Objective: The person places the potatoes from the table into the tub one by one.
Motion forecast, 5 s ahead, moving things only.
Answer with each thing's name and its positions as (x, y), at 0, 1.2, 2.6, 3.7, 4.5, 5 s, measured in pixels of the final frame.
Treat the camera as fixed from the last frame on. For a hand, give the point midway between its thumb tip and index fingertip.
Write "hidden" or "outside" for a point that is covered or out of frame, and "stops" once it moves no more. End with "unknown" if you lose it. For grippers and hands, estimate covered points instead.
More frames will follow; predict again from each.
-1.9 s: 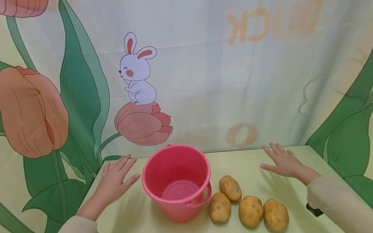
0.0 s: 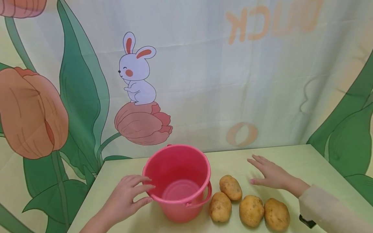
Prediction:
right hand: (243, 166) (235, 173) (230, 180) (229, 181) (233, 178) (233, 177)

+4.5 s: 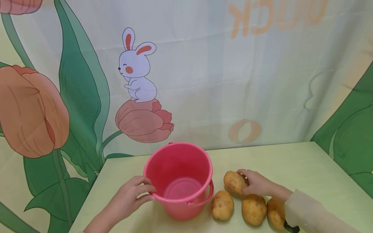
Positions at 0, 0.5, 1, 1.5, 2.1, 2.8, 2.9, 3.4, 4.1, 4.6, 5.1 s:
yellow-brown potato: (235, 184) (236, 181) (237, 182) (237, 177) (237, 173) (236, 168) (236, 166) (234, 160) (230, 152) (222, 148) (214, 147)
right hand: (235, 176) (235, 176) (236, 175) (237, 171) (237, 167) (236, 162) (236, 161) (235, 156) (230, 147) (222, 144) (215, 143)

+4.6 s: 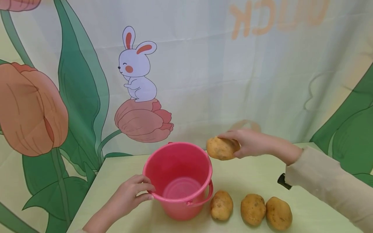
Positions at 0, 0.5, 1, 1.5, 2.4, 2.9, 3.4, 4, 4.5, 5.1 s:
yellow-brown potato: (222, 148) (214, 148) (204, 152) (195, 160) (186, 173) (182, 180) (181, 184) (180, 189) (180, 191) (184, 191)
right hand: (222, 144) (214, 144) (205, 148) (197, 156) (188, 167) (186, 174) (184, 177) (182, 182) (182, 185) (186, 186)

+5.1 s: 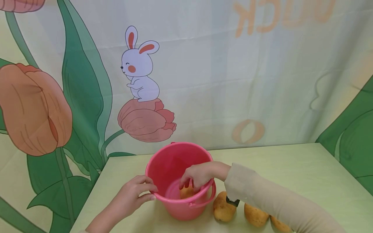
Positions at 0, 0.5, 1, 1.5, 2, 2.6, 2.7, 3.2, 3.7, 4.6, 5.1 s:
right hand: (188, 186) (188, 186) (188, 184) (188, 182) (189, 180) (194, 175) (195, 174) (206, 168) (217, 170) (222, 185) (223, 188)

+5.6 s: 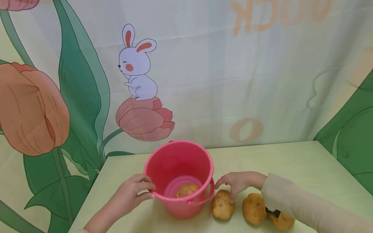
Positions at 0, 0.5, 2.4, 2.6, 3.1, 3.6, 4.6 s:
yellow-brown potato: (223, 205) (223, 205) (223, 204) (224, 200) (226, 194) (228, 185) (230, 176)
right hand: (220, 189) (220, 191) (221, 193) (222, 189) (224, 184) (225, 177) (227, 169)

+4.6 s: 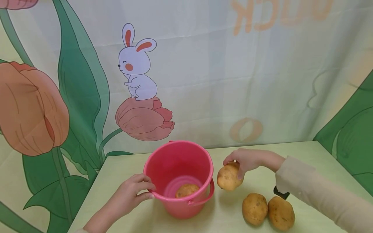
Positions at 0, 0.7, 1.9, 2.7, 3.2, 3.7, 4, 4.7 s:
yellow-brown potato: (230, 176) (231, 169) (230, 160) (224, 152) (220, 147) (213, 144) (208, 145) (197, 147)
right hand: (227, 169) (229, 162) (228, 154) (223, 146) (219, 141) (213, 138) (208, 139) (197, 143)

